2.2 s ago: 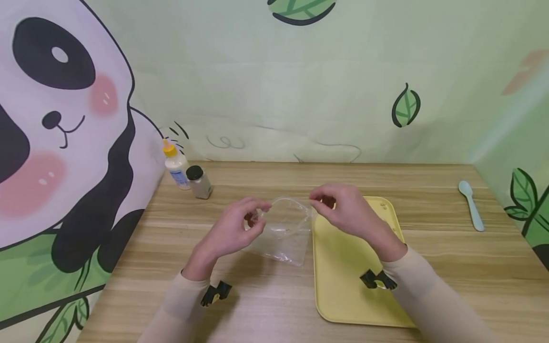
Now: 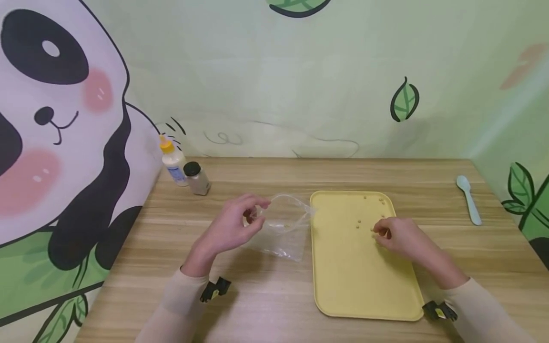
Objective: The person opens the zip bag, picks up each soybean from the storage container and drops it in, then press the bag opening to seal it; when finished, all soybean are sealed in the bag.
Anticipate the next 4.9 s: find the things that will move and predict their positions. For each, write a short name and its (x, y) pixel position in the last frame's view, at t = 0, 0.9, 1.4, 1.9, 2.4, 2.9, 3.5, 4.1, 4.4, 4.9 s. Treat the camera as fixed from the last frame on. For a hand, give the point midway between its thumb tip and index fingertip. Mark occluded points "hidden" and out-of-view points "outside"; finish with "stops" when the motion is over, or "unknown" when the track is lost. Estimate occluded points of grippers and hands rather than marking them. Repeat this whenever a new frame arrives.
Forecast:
small yellow soybean: hidden (379, 244) (379, 244) (379, 243) (376, 231) (366, 214) (340, 199) (314, 193) (303, 193) (292, 196)
right hand: (364, 229) (367, 237) (368, 237) (368, 237) (366, 227) (357, 212) (333, 199) (309, 195) (299, 195) (289, 198)

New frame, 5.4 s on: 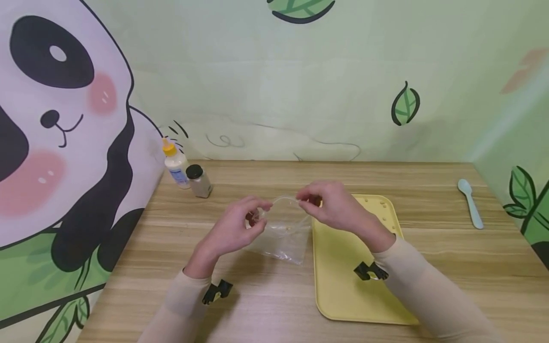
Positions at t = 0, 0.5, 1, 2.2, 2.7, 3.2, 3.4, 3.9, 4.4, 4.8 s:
right hand: (294, 201) (307, 199) (324, 201) (360, 226) (365, 235) (365, 238) (364, 240) stops

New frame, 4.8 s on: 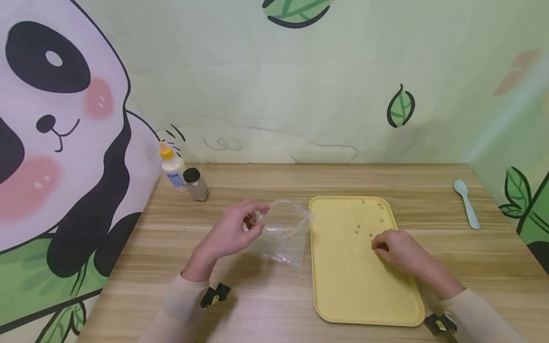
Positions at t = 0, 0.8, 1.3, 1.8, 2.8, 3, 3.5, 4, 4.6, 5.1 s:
small yellow soybean: (374, 249) (372, 238) (363, 227) (344, 212) (313, 203) (306, 203) (292, 205) hidden hidden hidden
right hand: (363, 244) (362, 234) (355, 224) (337, 211) (308, 203) (302, 204) (289, 206) (288, 207) (297, 205) (311, 204)

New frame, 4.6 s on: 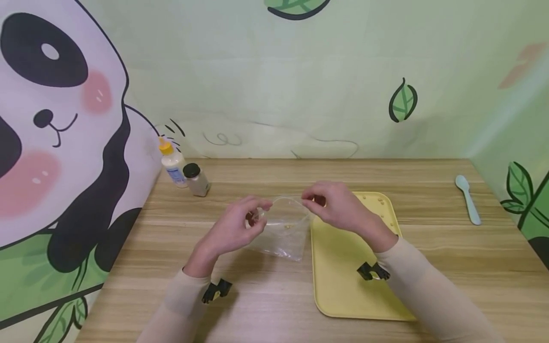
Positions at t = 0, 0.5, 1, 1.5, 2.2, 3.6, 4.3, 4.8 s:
small yellow soybean: hidden hidden hidden hidden hidden (371, 236) (367, 230) (357, 220)
right hand: (298, 201) (312, 200) (327, 203) (345, 211) (357, 223) (360, 232) (358, 227) (348, 217)

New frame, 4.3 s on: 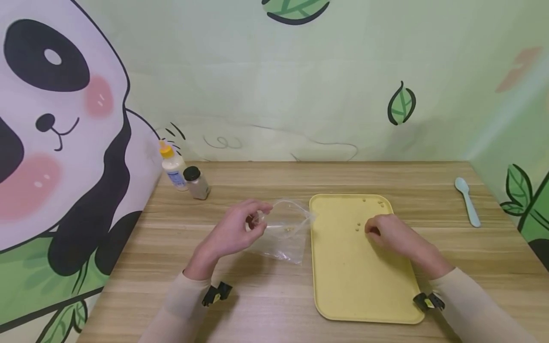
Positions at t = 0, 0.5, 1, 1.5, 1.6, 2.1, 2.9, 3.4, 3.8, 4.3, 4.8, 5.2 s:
small yellow soybean: (367, 232) (357, 222) (344, 211) (329, 205) (324, 204) (303, 202) (288, 207) hidden hidden hidden hidden hidden
right hand: (358, 229) (348, 220) (337, 210) (322, 204) (319, 203) (298, 202) (284, 208) (289, 207) (300, 204) (319, 204) (330, 208) (339, 212)

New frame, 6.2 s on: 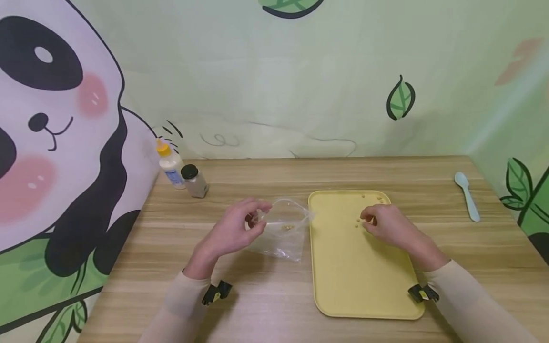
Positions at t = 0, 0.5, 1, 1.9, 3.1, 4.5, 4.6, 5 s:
small yellow soybean: hidden (370, 228) (369, 228) (360, 226) (360, 220) (318, 208) (313, 207) (300, 211)
right hand: (352, 218) (359, 221) (359, 225) (351, 224) (352, 216) (312, 205) (308, 205) (295, 209)

